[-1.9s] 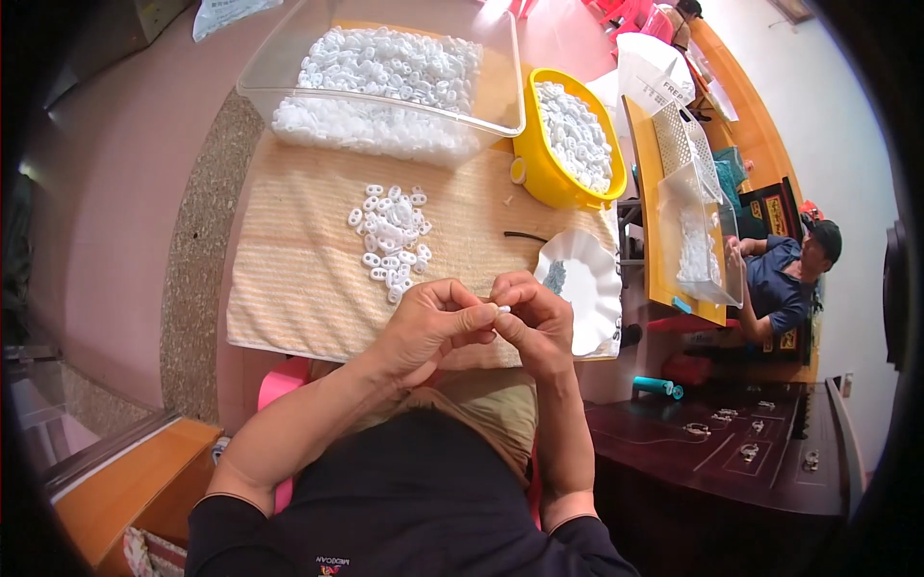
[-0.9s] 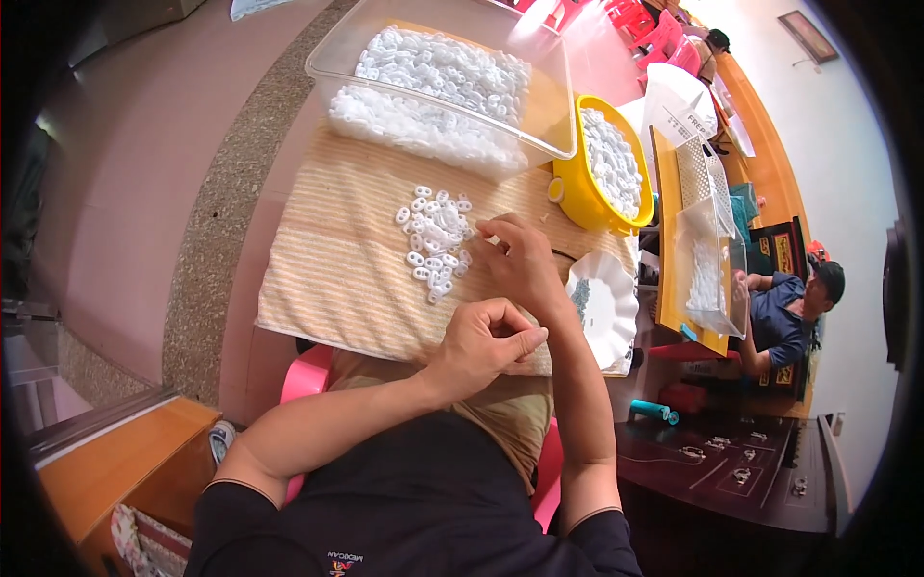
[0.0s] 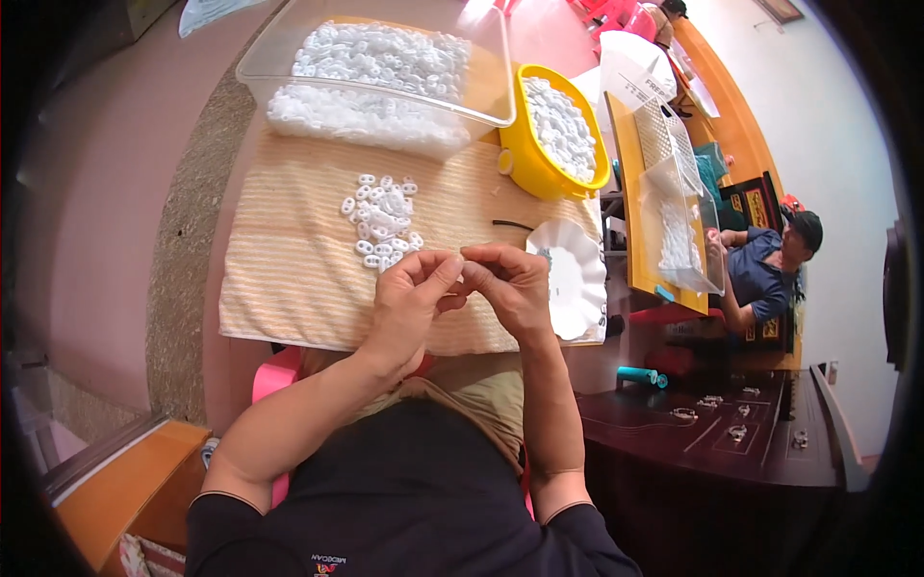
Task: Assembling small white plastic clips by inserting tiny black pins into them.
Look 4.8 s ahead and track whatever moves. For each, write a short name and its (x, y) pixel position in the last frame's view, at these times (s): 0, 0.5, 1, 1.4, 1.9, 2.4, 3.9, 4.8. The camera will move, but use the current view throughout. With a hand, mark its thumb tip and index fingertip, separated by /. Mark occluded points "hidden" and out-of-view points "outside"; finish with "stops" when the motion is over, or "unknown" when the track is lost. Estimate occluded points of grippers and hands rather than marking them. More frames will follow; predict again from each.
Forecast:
small white plastic clip insert: (461, 261) (467, 276) (478, 286) (478, 285) (476, 285) (476, 289) stops
tiny dark pin: hidden hidden hidden (560, 285) (493, 291) (481, 292) stops
left hand: (453, 259)/(458, 259) (458, 265)/(463, 270) (468, 277)/(468, 274) (470, 279)/(470, 276) (469, 284)/(473, 276) (470, 288)/(473, 282) (471, 296)/(474, 289) (475, 293)/(477, 288)
right hand: (466, 267)/(463, 257) (547, 282)/(549, 272) (566, 292)/(565, 281) (565, 292)/(563, 283) (499, 291)/(496, 283) (489, 294)/(484, 287) (482, 295)/(476, 298) (491, 292)/(480, 295)

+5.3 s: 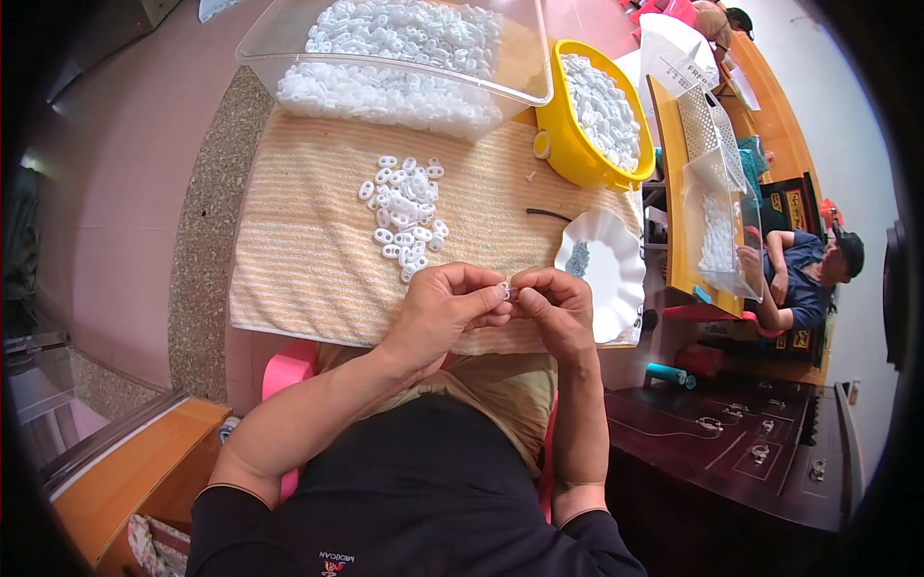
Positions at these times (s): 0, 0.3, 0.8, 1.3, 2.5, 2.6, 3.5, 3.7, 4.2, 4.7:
small white plastic clip insert: (505, 290) (508, 293) (510, 288) (534, 310) (504, 276) (501, 270) (482, 263) (482, 264) stops
left hand: (500, 290)/(504, 284) (502, 292)/(506, 286) (503, 286)/(508, 282) (524, 311)/(532, 304) (495, 277)/(499, 267) (490, 272)/(495, 263) (476, 261)/(481, 255) (476, 263)/(481, 258) stops
right hand: (523, 291)/(517, 284) (519, 294)/(516, 287) (528, 282)/(521, 277) (470, 247)/(457, 219) (495, 284)/(484, 241) (500, 278)/(490, 238) (501, 267)/(500, 242) (504, 273)/(501, 243) (504, 280)/(500, 248) (505, 282)/(501, 250)

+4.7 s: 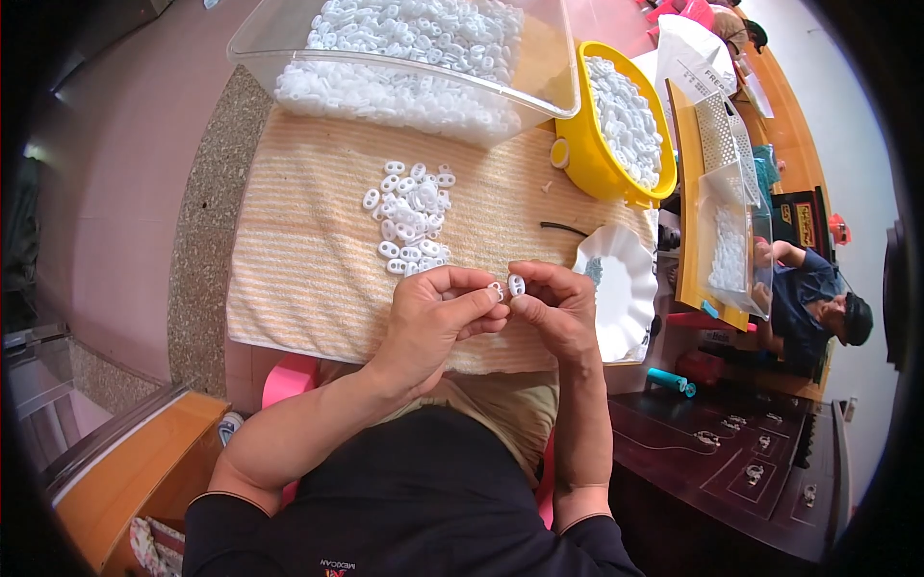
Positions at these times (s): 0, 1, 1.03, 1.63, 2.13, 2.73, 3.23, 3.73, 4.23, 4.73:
small white plastic clip insert: (497, 290) (492, 286) (492, 286) (490, 286) (491, 288) (498, 294) (500, 296) (504, 297) (512, 296) (517, 305)
white oval two-hole clip shell: (517, 286) (511, 279) (511, 279) (511, 279) (510, 282) (508, 290) (510, 294) (513, 295) (521, 294) (523, 305)
left hand: (490, 290)/(493, 283) (487, 286)/(490, 279) (487, 285)/(490, 279) (485, 285)/(490, 279) (487, 287)/(490, 280) (491, 291)/(493, 285) (495, 294)/(495, 289) (500, 297)/(501, 294) (504, 297)/(505, 292) (513, 309)/(507, 308)
right hand: (515, 301)/(512, 266) (512, 293)/(511, 268) (511, 293)/(510, 268) (510, 294)/(510, 262) (509, 297)/(506, 267) (507, 307)/(504, 274) (508, 310)/(506, 280) (511, 312)/(511, 281) (523, 310)/(517, 280) (524, 325)/(519, 290)

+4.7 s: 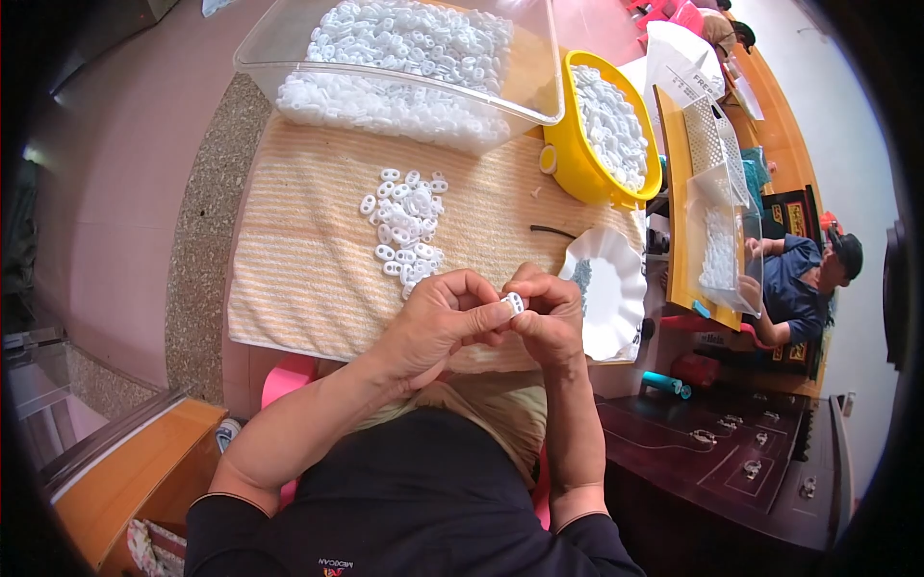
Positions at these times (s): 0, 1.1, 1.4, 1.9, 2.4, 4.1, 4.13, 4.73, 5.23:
small white plastic clip insert: hidden hidden hidden hidden (442, 260) (508, 299) stops
left hand: (504, 307)/(498, 306) (515, 309)/(510, 313) (533, 342)/(525, 347) (545, 372)/(538, 362) (540, 356)/(528, 357) (501, 299)/(504, 288) stops
right hand: (515, 322)/(510, 289) (609, 217)/(608, 209) (581, 193)/(592, 168) (445, 270)/(443, 249) (458, 270)/(461, 261) (596, 305)/(598, 293) stops

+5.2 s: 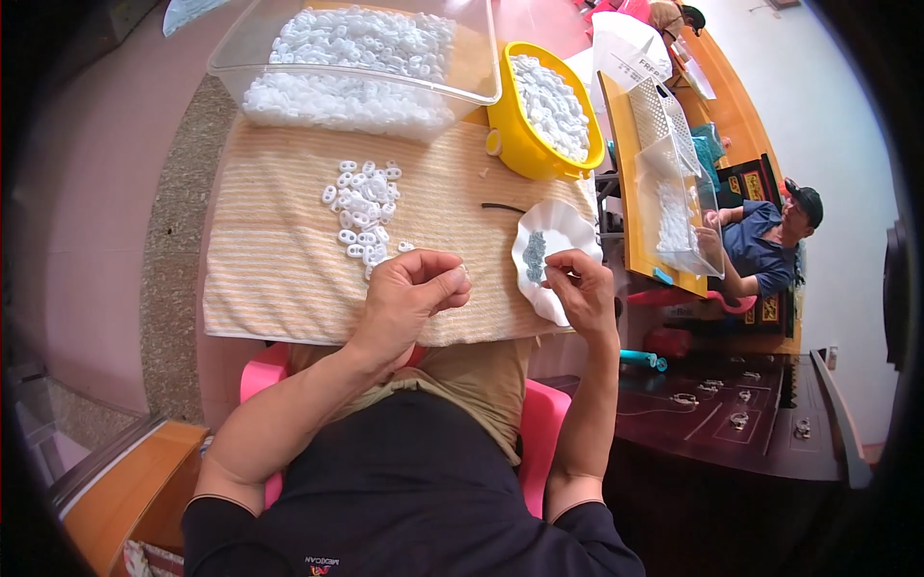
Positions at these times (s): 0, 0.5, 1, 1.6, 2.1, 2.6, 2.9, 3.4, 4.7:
small white plastic clip insert: (463, 270) (464, 271) (461, 274) (461, 276) (459, 279) (463, 277) (465, 279) (466, 284) (517, 322)
tiny dark pin: (546, 264) (477, 273) (469, 275) (465, 276) (462, 280) (468, 280) (471, 282) (471, 287) hidden
left hand: (459, 272)/(459, 265) (457, 273)/(459, 266) (458, 276)/(460, 269) (457, 279)/(460, 270) (457, 282)/(459, 275) (457, 280)/(460, 271) (460, 282)/(464, 273) (465, 287)/(468, 280) (508, 329)/(517, 312)
right hand: (550, 270)/(548, 264) (484, 275)/(480, 267) (477, 274)/(473, 268) (473, 278)/(470, 274) (470, 282)/(468, 280) (475, 282)/(469, 275) (477, 284)/(474, 281) (477, 286)/(474, 285) (400, 276)/(389, 255)

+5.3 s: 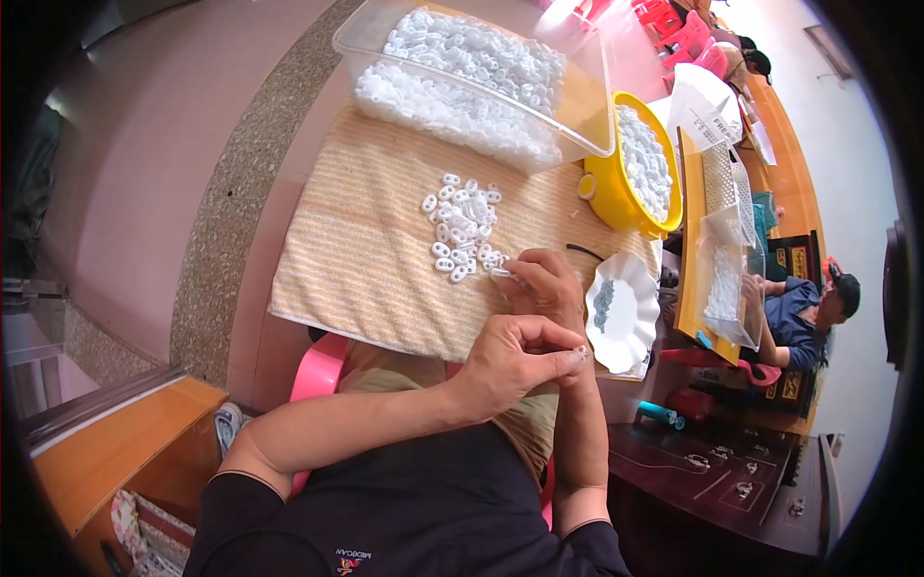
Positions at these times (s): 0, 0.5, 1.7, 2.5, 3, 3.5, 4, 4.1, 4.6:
small white plastic clip insert: (582, 352) (577, 346) (540, 295) (533, 293) (533, 295) stops
white oval two-hole clip shell: (500, 273) (533, 268) (548, 278) (547, 290) (546, 294) (547, 297) (543, 301) stops
left hand: (578, 360)/(583, 351) (574, 351)/(581, 342) (535, 297)/(538, 290) (530, 293)/(533, 287) (530, 295)/(532, 288) (531, 296)/(533, 292) stops
right hand: (512, 284)/(515, 267) (536, 277)/(539, 270) (551, 287)/(550, 264) (550, 300)/(546, 276) (550, 304)/(545, 280) (550, 307)/(545, 281) (546, 309)/(540, 285) stops

